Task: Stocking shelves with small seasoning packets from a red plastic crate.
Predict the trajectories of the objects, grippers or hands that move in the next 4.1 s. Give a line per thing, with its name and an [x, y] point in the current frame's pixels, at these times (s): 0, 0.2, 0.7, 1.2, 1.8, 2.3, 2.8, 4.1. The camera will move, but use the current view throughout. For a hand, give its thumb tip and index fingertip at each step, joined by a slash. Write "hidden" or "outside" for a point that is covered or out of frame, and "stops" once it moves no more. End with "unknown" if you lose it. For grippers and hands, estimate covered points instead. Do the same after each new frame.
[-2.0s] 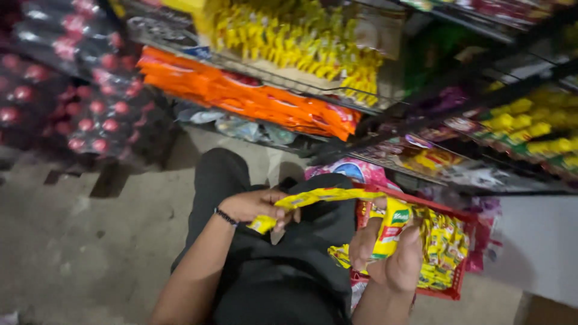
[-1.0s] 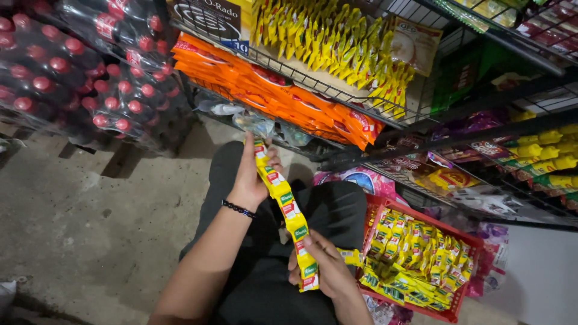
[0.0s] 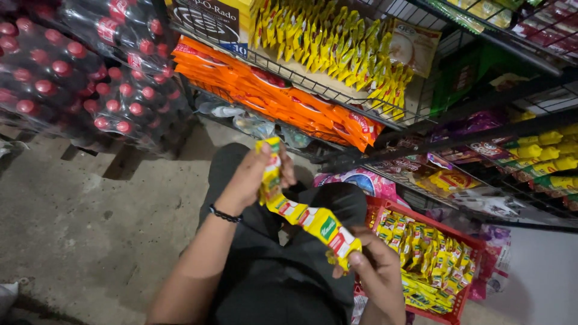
strip of yellow Knorr seasoning packets: [294, 211] [308, 209] [317, 199] [315, 206] [278, 188] [278, 190] [300, 225] [304, 200]
left hand: [261, 143]/[282, 157] [285, 156]/[302, 173] [310, 168]/[325, 174] [324, 188]/[327, 180] [232, 138]/[253, 134] [223, 135]/[239, 128] [287, 174]/[298, 168] [316, 186]/[316, 171]
right hand: [352, 253]/[343, 242] [352, 241]/[342, 230] [338, 210]/[329, 206] [331, 199]/[321, 196] [318, 249]/[312, 244] [353, 262]/[345, 256] [374, 248]/[362, 244] [324, 199]/[323, 191]

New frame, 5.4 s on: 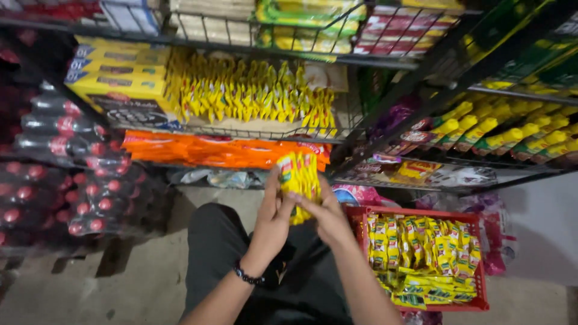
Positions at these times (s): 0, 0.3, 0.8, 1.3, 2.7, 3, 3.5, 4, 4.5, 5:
strip of yellow Knorr seasoning packets: [299, 182] [326, 105] [305, 105] hidden hidden hidden hidden hidden hidden hidden
strip of yellow Knorr seasoning packets: hidden hidden hidden hidden hidden hidden [373, 254] [372, 256] [378, 278] [384, 318]
left hand: [292, 196]/[277, 170] [312, 108]/[307, 95] [294, 89]/[299, 99] [310, 113]/[304, 97] [376, 282]/[374, 269] [364, 274]/[359, 264] [365, 271]/[357, 262] [367, 271]/[361, 264] [376, 274]/[371, 276] outside
right hand: [298, 198]/[305, 171] [318, 123]/[328, 95] [309, 101]/[312, 100] [313, 105]/[312, 91] [356, 291]/[355, 294] [370, 286]/[371, 284] [374, 253]/[385, 247] [377, 253]/[383, 252] [377, 288]/[368, 289] [391, 278]/[378, 271]

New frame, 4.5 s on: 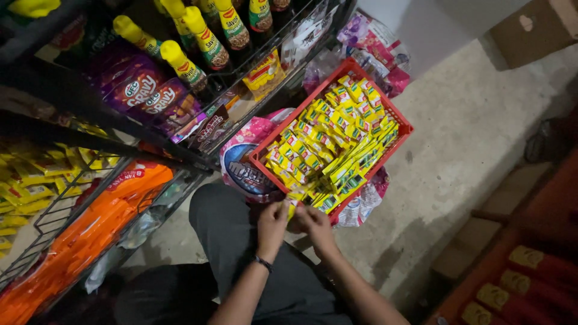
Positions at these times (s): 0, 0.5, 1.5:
strip of yellow Knorr seasoning packets: [295, 199] [313, 237] outside
left hand: [286, 202]/[289, 204] outside outside
right hand: [299, 210]/[297, 214] [306, 187]/[293, 190] outside

